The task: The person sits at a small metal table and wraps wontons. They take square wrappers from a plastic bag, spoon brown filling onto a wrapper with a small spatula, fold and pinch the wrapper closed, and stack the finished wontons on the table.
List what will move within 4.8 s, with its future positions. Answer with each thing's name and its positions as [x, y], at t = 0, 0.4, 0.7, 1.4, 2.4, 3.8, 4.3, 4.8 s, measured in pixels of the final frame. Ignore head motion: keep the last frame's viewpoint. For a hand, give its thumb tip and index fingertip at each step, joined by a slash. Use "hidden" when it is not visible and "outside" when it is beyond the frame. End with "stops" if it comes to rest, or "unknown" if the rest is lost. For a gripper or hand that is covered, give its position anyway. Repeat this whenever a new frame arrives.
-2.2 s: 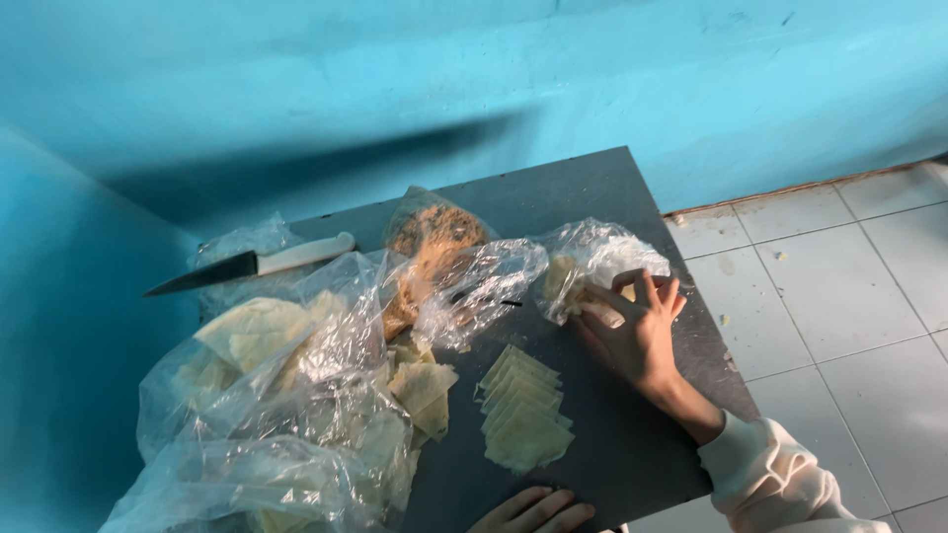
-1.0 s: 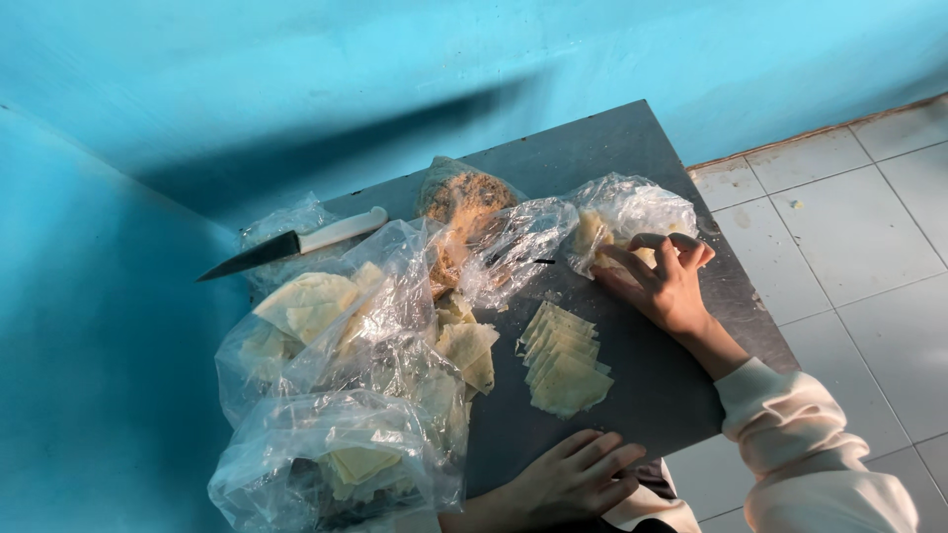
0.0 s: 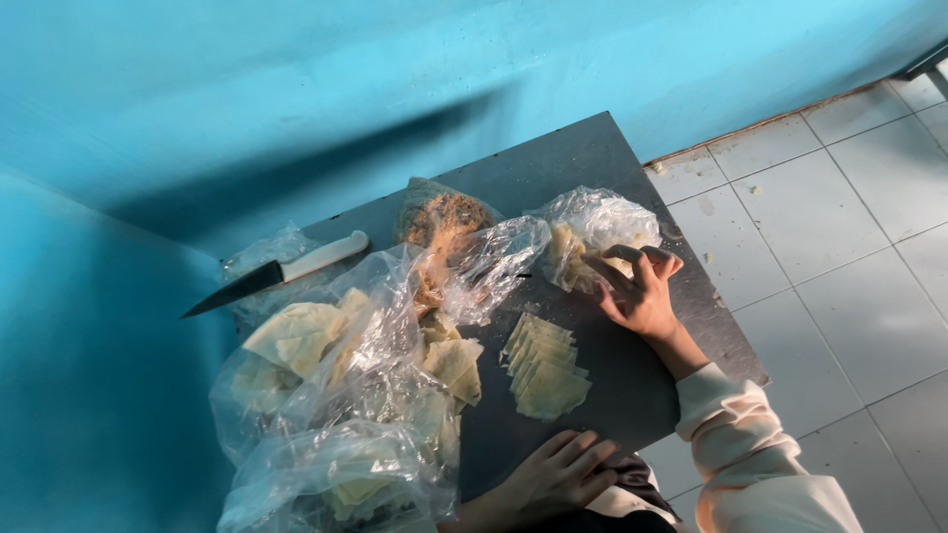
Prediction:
left hand: [598, 488]/[605, 474] [597, 484]/[607, 470] [597, 487]/[607, 472] [600, 488]/[611, 472] [588, 445]/[561, 393] stops
right hand: [601, 285]/[589, 260] [604, 267]/[600, 247] [596, 270]/[603, 251] [586, 275]/[586, 264] [582, 407]/[552, 368] [589, 361]/[561, 349] [580, 363]/[552, 342] [573, 367]/[545, 330]

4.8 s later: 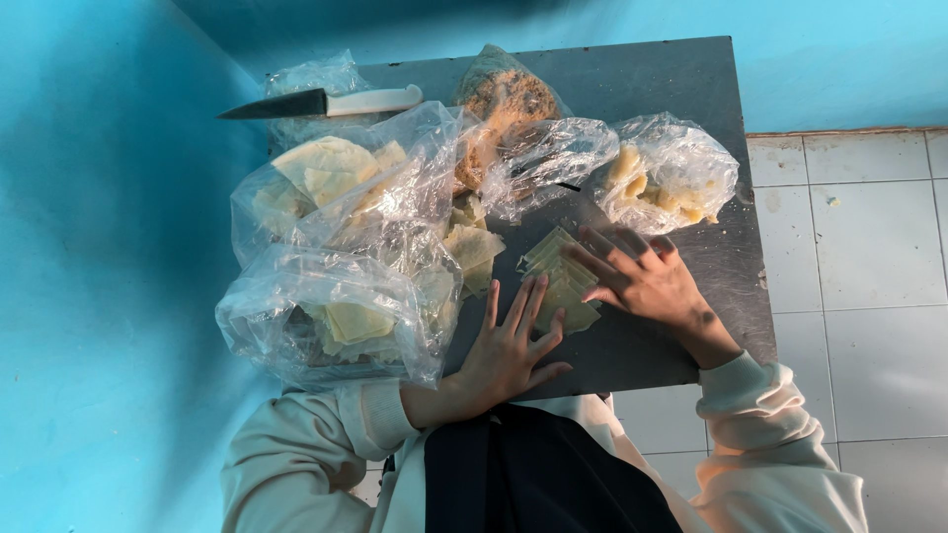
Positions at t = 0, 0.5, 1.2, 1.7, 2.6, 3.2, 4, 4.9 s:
right hand: [581, 293]/[566, 247] [577, 307]/[556, 263] [580, 279]/[559, 240] [630, 220]/[584, 232] [572, 294]/[563, 237] [565, 286]/[559, 224] [621, 206]/[630, 177] [632, 221]/[629, 199]

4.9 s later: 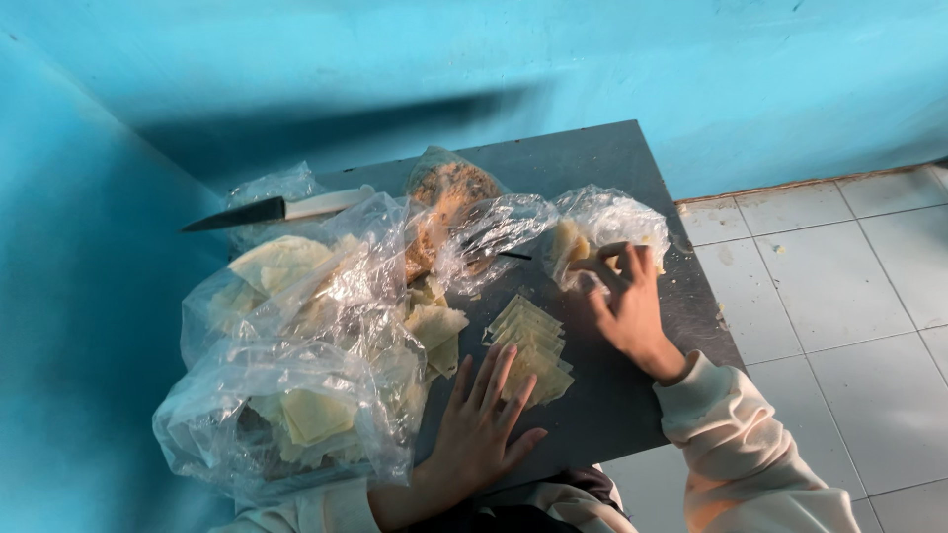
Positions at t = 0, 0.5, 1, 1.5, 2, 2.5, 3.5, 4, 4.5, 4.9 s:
right hand: [587, 285]/[581, 265] [544, 335]/[523, 301] [540, 334]/[520, 301] [541, 331]/[525, 294] [582, 331]/[552, 317] [573, 370]/[546, 343] [545, 356]/[521, 315] [549, 349]/[528, 312] [556, 348]/[535, 309] [562, 350]/[548, 304]

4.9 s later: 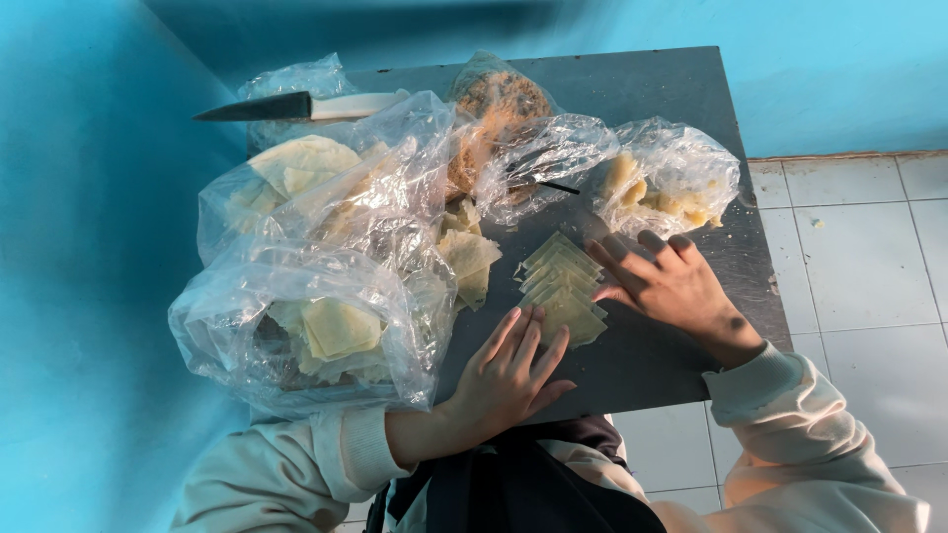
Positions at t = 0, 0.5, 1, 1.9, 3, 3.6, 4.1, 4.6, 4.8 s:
left hand: [571, 384]/[561, 325] [570, 384]/[565, 325] [576, 378]/[576, 321] [645, 143]/[669, 129] [700, 133]/[707, 110] [786, 237]/[851, 176] outside [495, 438]/[507, 438] [566, 395]/[577, 357]
right hand: [596, 294]/[589, 243] [585, 222]/[587, 188] [759, 171]/[742, 141] [733, 165]/[693, 152] [752, 154]/[743, 115] [767, 126]/[796, 68] [648, 224]/[648, 202] [556, 191]/[552, 166] [559, 191]/[556, 173]

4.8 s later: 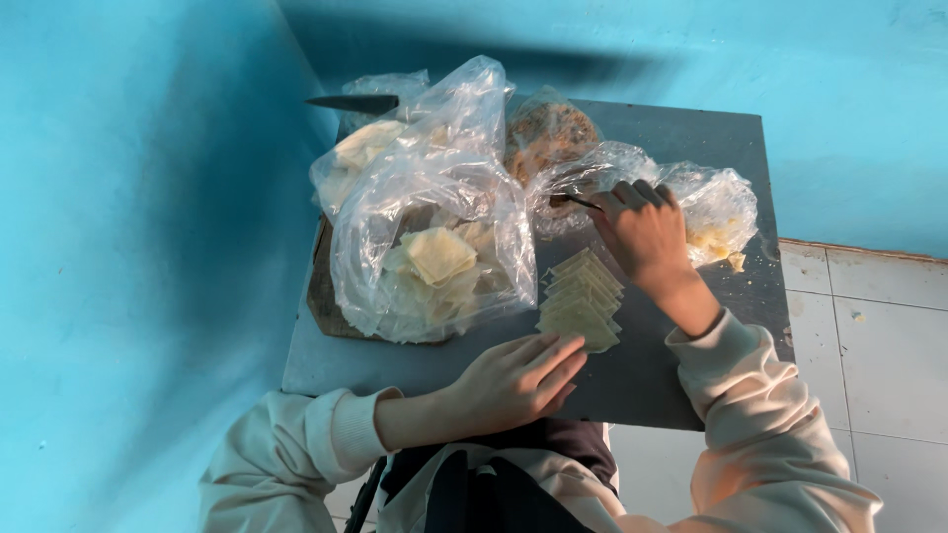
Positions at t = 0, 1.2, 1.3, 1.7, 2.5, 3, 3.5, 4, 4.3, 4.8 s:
small black spoon: [582, 203] [588, 199] [589, 198] [613, 229] [587, 202] [586, 198] [585, 199] [614, 305] [605, 334] [600, 340]
left hand: [567, 390]/[583, 354] [574, 463]/[594, 443] [577, 463]/[595, 443] [572, 375]/[579, 356] [547, 332]/[534, 325] [551, 332]/[537, 328] [550, 329]/[540, 323] [547, 334]/[538, 329] [550, 335]/[544, 329] [550, 337]/[546, 332]
right hand: [592, 215]/[591, 199] [593, 193]/[579, 195] [603, 198]/[590, 199] [653, 236]/[634, 234] [587, 204]/[580, 205] [593, 206]/[588, 200] [608, 198]/[596, 198] [658, 305]/[637, 303] [643, 343]/[627, 336] [630, 367]/[623, 353]

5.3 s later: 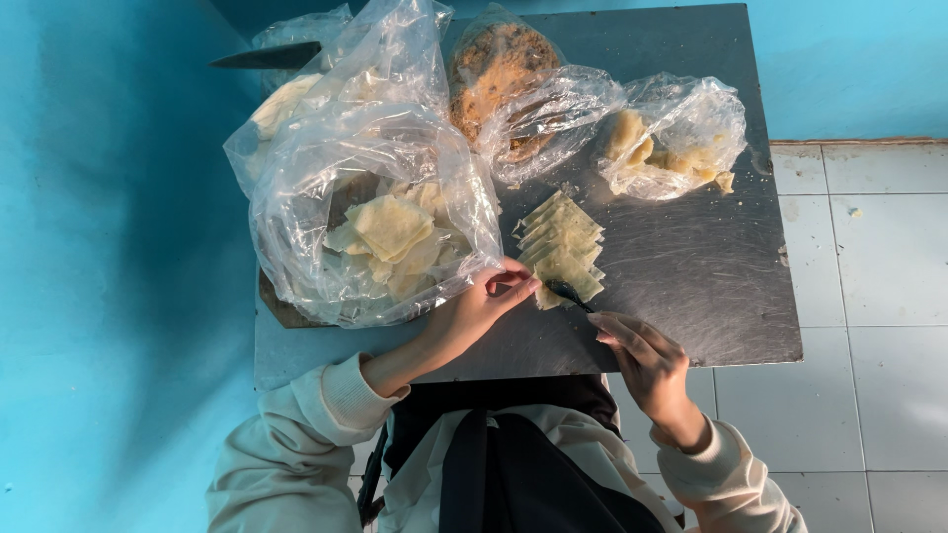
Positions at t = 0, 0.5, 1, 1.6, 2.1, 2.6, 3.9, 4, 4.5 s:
small black spoon: [578, 301] [589, 188] [544, 132] [593, 179] [599, 277] [591, 296] [597, 235] [583, 202] [543, 134]
right hand: [604, 334]/[603, 316] [620, 214]/[620, 203] [555, 131]/[549, 122] [642, 183]/[624, 180] [640, 284]/[623, 277] [622, 324]/[617, 309] [614, 277]/[618, 259] [603, 230]/[603, 210] [560, 131]/[551, 125]

